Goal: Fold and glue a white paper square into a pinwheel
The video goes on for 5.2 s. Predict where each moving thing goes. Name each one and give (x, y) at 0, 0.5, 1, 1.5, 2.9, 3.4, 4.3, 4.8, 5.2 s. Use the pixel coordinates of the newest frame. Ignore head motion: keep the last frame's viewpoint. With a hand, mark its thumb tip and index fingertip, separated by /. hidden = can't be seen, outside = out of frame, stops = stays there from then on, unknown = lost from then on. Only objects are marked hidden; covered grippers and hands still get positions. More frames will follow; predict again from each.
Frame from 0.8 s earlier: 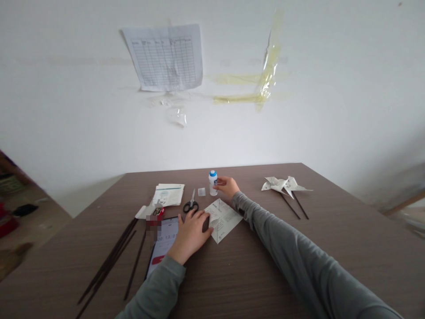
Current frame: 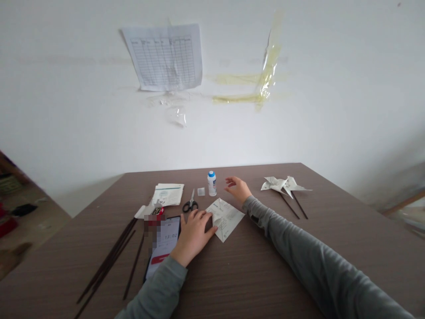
left hand: (211, 227)/(214, 216) (221, 229)/(221, 215) (220, 231)/(222, 216) (219, 231)/(221, 215) (220, 232)/(224, 217) (221, 232)/(226, 220) stops
right hand: (223, 189)/(222, 182) (234, 225)/(228, 225) (230, 235)/(227, 226) (237, 227)/(228, 223) (230, 220)/(228, 224) (232, 220)/(231, 225) (230, 221)/(228, 222) stops

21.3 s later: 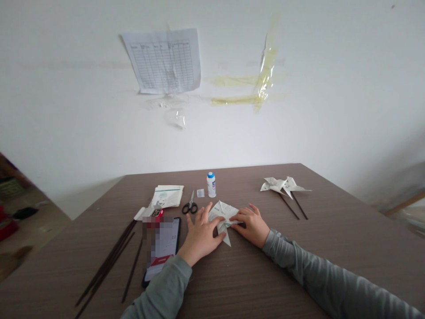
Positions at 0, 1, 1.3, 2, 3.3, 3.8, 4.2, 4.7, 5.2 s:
left hand: (221, 235)/(225, 221) (215, 235)/(219, 219) (212, 234)/(219, 214) (219, 230)/(222, 221) (217, 228)/(221, 226) (217, 226)/(221, 226) (216, 228)/(221, 222) (214, 227)/(217, 219) (214, 227)/(215, 222)
right hand: (231, 225)/(227, 224) (236, 216)/(229, 215) (238, 224)/(225, 220) (234, 227)/(226, 218) (234, 228)/(221, 222) (234, 227)/(222, 220) (234, 227)/(223, 215) (233, 227)/(224, 219) (236, 226)/(225, 212)

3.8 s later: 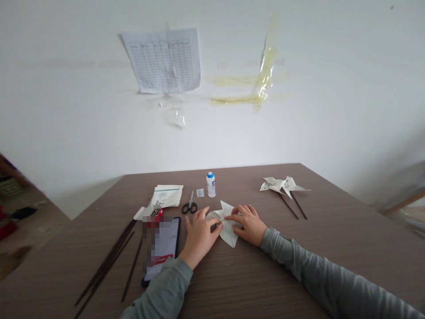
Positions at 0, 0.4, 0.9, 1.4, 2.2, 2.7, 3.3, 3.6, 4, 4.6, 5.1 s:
white glue bottle with blue top: (211, 184) (211, 184) (211, 184) (211, 184) (211, 184) (209, 185) (221, 184) (232, 188) (236, 190) (242, 191) (234, 200)
left hand: (217, 226)/(220, 225) (215, 228)/(220, 222) (214, 227)/(217, 219) (214, 227)/(215, 221) (208, 227)/(210, 218) (207, 226)/(209, 217) (208, 226)/(209, 217) (209, 226)/(211, 218) (212, 227)/(214, 218) (213, 228)/(216, 219) (214, 229)/(216, 221)
right hand: (233, 227)/(222, 220) (233, 226)/(223, 215) (233, 227)/(223, 219) (235, 225)/(224, 212) (217, 191)/(216, 193) (216, 195)/(203, 187) (227, 192)/(215, 186) (236, 195)/(226, 190) (239, 196)/(228, 192) (240, 194)/(235, 184) (224, 204)/(232, 207)

